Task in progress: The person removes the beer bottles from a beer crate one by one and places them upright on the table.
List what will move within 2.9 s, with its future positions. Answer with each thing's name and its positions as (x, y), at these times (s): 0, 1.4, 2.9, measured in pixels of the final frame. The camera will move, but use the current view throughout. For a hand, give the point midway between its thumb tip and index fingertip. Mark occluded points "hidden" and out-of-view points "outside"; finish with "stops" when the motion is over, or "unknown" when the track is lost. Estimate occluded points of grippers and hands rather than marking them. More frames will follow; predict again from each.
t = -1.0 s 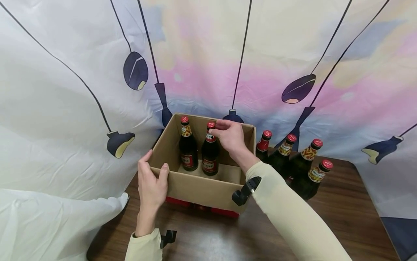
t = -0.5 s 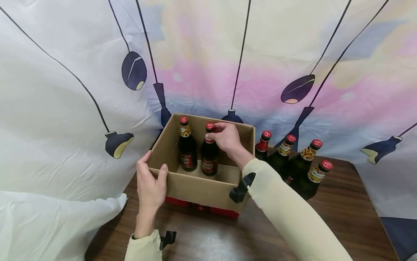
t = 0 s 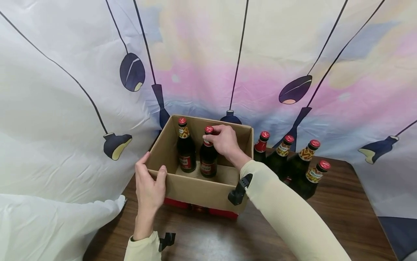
green beer bottle with red and white neck label: (208, 155) (221, 151) (277, 115)
right hand: (200, 133) (214, 117) (284, 47)

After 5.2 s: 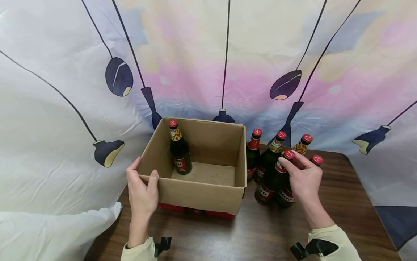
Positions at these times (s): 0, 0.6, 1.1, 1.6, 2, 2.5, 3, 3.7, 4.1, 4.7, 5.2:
right hand: (279, 154) (278, 155) (279, 155) (283, 143) (262, 119) (205, 112) (177, 121) (169, 128) (166, 131) (162, 135) (162, 136)

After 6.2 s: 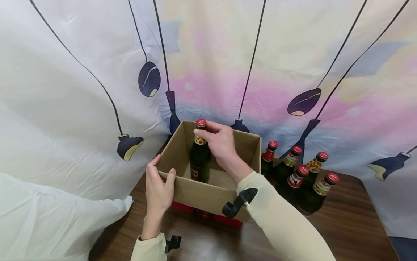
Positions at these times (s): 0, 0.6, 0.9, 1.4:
green beer bottle with yellow neck label: (200, 155) (221, 154) (234, 151) (250, 144)
right hand: (191, 126) (214, 121) (232, 111) (250, 97)

